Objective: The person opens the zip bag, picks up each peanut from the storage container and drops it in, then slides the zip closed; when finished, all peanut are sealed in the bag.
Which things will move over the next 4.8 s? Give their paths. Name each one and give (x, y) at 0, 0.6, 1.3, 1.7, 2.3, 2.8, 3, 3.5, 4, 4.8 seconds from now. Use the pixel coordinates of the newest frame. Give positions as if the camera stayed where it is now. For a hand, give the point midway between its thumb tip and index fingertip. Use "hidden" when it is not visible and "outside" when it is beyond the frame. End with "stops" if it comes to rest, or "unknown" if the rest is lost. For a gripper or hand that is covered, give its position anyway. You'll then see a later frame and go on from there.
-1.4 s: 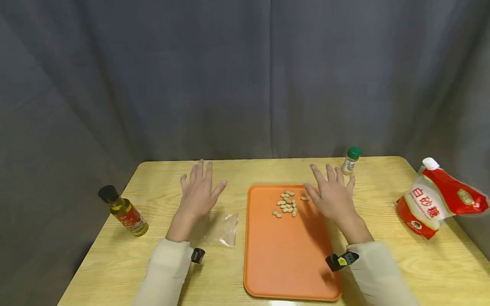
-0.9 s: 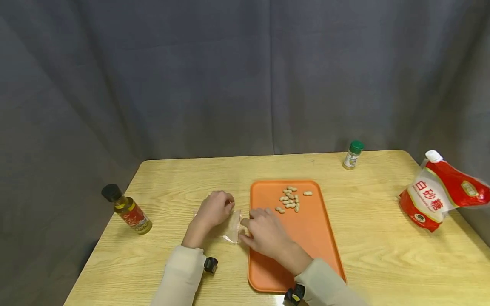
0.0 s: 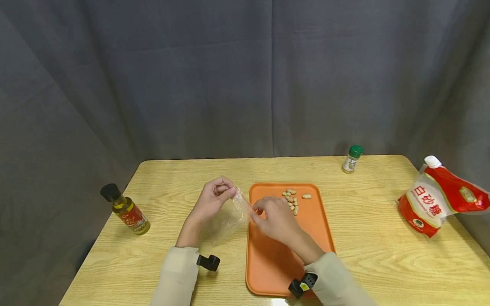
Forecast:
clear zip bag: (229, 217) (246, 212) (248, 211) (248, 211) (244, 207) stops
peanut in shell: (306, 196) (306, 196) (306, 196) (306, 196) (306, 196) (306, 196) (306, 196) (307, 196) (307, 196) (258, 183)
left hand: (237, 188) (251, 188) (253, 191) (252, 193) (236, 193) (256, 194) (254, 194) (249, 193) stops
right hand: (252, 210) (258, 198) (254, 193) (254, 197) (263, 196) (261, 196) (263, 195) (292, 182) (304, 194) (258, 183)

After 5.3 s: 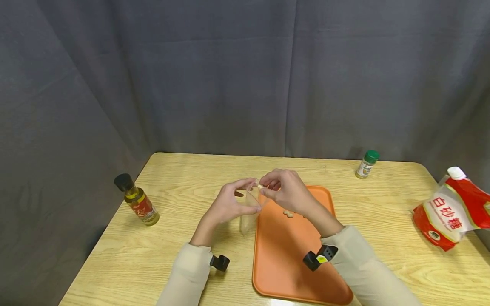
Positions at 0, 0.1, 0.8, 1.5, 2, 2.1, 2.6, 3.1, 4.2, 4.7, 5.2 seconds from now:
peanut in shell: (260, 186) (260, 187) (245, 225) hidden hidden hidden hidden hidden hidden hidden hidden
peanut in shell: (288, 214) (288, 214) (288, 214) (288, 213) (279, 188) (274, 187) (260, 185) (257, 187) hidden hidden hidden
peanut in shell: (306, 214) (306, 214) (306, 214) (306, 214) (306, 214) (306, 214) hidden hidden (305, 213) (302, 200) (272, 185)
right hand: (259, 187) (259, 186) (281, 195) (285, 210) (277, 188) (273, 186) (260, 185) (258, 186) (307, 211) (299, 198) (271, 185)

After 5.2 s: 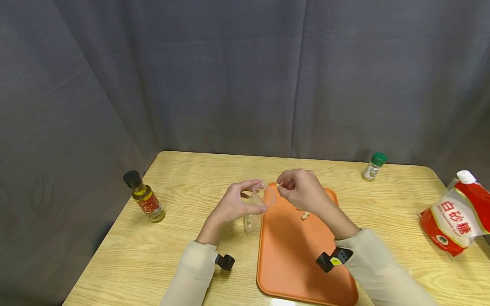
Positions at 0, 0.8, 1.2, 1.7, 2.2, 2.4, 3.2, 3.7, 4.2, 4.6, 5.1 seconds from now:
peanut in shell: (279, 185) (263, 187) hidden hidden hidden hidden hidden hidden hidden hidden hidden
peanut in shell: (305, 216) (305, 216) (305, 216) (304, 213) (302, 202) (292, 192) (263, 188) hidden hidden hidden hidden
peanut in shell: (301, 207) (301, 207) (301, 207) (301, 207) (301, 207) (301, 207) hidden hidden (300, 206) (300, 206) (284, 186)
right hand: (277, 185) (264, 187) (277, 187) (303, 211) (300, 202) (290, 191) (264, 187) (268, 187) (296, 203) (300, 205) (282, 186)

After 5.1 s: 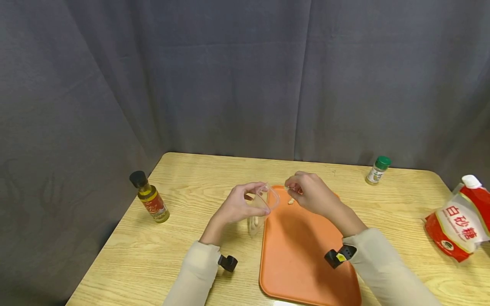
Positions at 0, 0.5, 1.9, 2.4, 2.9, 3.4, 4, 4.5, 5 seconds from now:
peanut in shell: (288, 188) (267, 188) hidden hidden hidden hidden hidden hidden hidden
peanut in shell: (291, 201) hidden (291, 201) (289, 202) (286, 188) (273, 186) (263, 191) hidden hidden
right hand: (286, 188) (268, 188) (291, 198) (290, 200) (284, 187) (273, 185) (265, 190) (268, 189) (300, 192)

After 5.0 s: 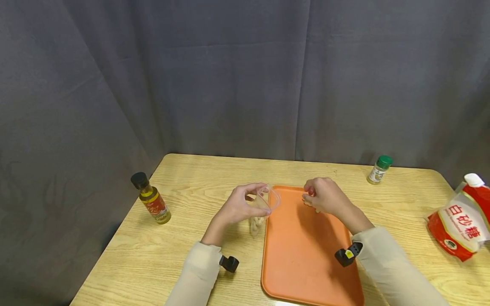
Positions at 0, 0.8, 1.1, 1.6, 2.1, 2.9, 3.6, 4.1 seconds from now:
peanut in shell: (317, 210) (316, 208) (313, 195) (285, 185) (267, 188) hidden hidden hidden
right hand: (302, 192) (312, 204) (309, 194) (282, 185) (268, 187) (280, 184) (303, 200) (300, 194)

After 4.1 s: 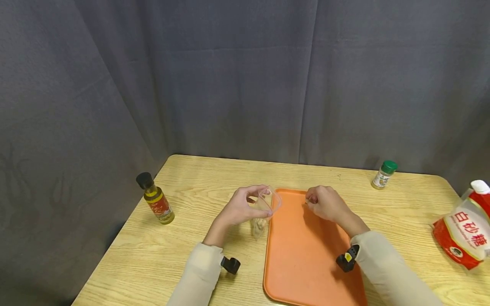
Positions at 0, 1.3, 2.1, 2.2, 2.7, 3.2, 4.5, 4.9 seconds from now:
peanut in shell: (308, 201) (270, 192) hidden hidden hidden hidden hidden hidden
peanut in shell: hidden hidden hidden hidden (309, 202) (308, 194) (272, 191) hidden
right hand: (304, 198) (269, 191) (291, 185) (296, 187) (305, 200) (303, 193) (272, 191) (290, 185)

